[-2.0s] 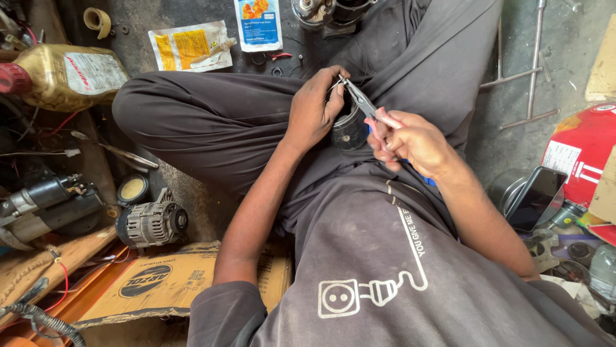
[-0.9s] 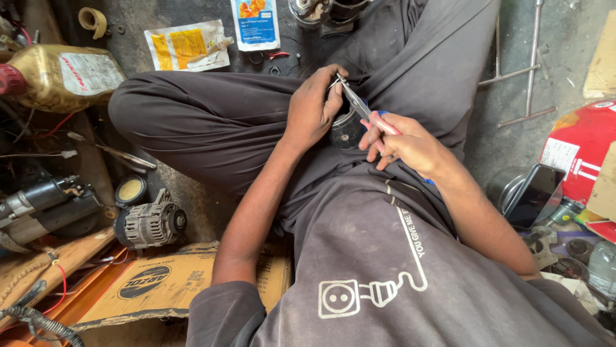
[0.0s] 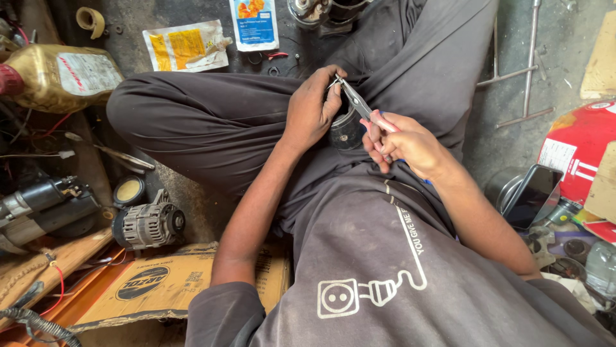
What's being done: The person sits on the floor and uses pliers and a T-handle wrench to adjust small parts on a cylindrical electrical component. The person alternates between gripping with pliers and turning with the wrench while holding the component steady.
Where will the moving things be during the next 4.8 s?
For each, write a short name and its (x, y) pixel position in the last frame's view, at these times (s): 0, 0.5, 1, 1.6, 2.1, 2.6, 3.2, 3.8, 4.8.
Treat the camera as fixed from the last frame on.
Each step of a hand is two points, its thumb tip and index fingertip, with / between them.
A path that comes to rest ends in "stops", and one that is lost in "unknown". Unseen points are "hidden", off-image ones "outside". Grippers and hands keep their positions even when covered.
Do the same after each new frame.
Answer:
right hand: (378, 137)/(381, 141) (377, 147)/(375, 140) (375, 133)/(374, 142) (380, 151)/(369, 138) (386, 136)/(385, 129) (378, 126)/(378, 145) (379, 150)/(373, 143) (386, 146)/(384, 139) (380, 148)/(373, 141)

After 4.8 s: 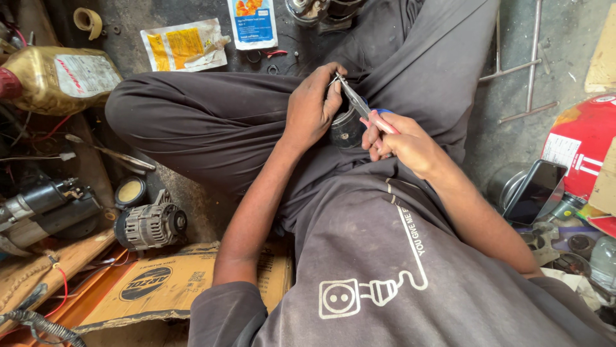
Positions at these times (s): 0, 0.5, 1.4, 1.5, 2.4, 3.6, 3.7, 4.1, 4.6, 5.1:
pink-handled needle-nose pliers: (367, 112) (367, 111) (368, 111) (369, 110) (367, 112) (371, 109) (370, 111) (369, 112) (369, 112) (386, 105)
right hand: (380, 147)/(373, 140) (378, 149)/(374, 140) (375, 126)/(373, 140) (380, 133)/(370, 138) (387, 146)/(381, 141) (388, 142)/(388, 137) (384, 148)/(379, 143) (388, 137)/(375, 137) (383, 143)/(380, 144) (393, 142)/(388, 134)

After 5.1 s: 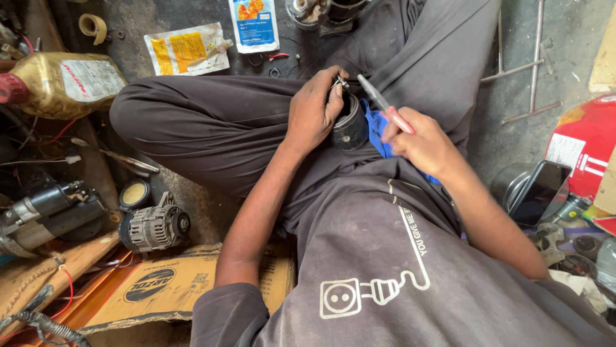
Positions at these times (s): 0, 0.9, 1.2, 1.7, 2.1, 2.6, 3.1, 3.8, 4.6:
pink-handled needle-nose pliers: (386, 107) (369, 113) (371, 112) (370, 114) stops
right hand: (394, 144)/(388, 136) (383, 145)/(381, 141) (388, 136)/(386, 133) (386, 145)/(384, 141) (380, 151)/(374, 144) (380, 129)/(379, 143) (387, 131)/(385, 128) (378, 149)/(376, 144) (378, 153)/(372, 146)

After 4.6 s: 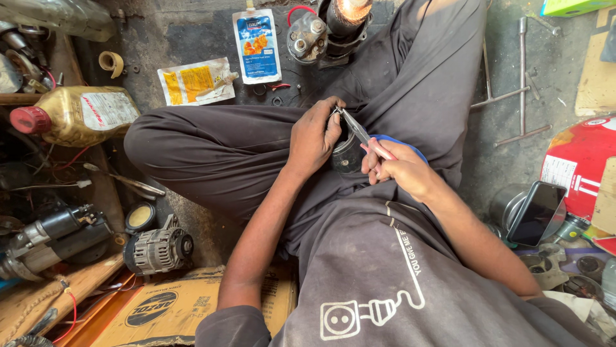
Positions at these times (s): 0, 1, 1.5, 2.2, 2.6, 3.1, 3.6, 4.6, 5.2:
right hand: (377, 173)/(371, 167) (374, 153)/(376, 170) (378, 168)/(381, 166) (378, 147)/(384, 172) (389, 162)/(383, 150) (378, 165)/(380, 174) (387, 156)/(385, 148) (386, 162)/(386, 164) (388, 165)/(374, 160)

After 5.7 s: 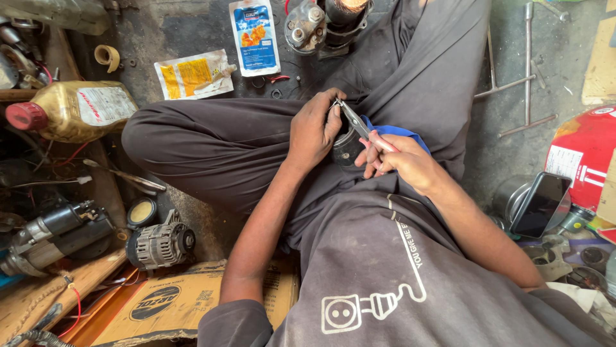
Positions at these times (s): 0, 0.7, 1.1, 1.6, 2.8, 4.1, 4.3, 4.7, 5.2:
pink-handled needle-nose pliers: (368, 134) (388, 152) (387, 154) stops
right hand: (377, 138)/(382, 167) (394, 170)/(405, 161) (348, 113)/(349, 103) (346, 101)/(350, 95) (349, 95)/(351, 94) (349, 99)/(351, 94) (347, 102)/(353, 99) stops

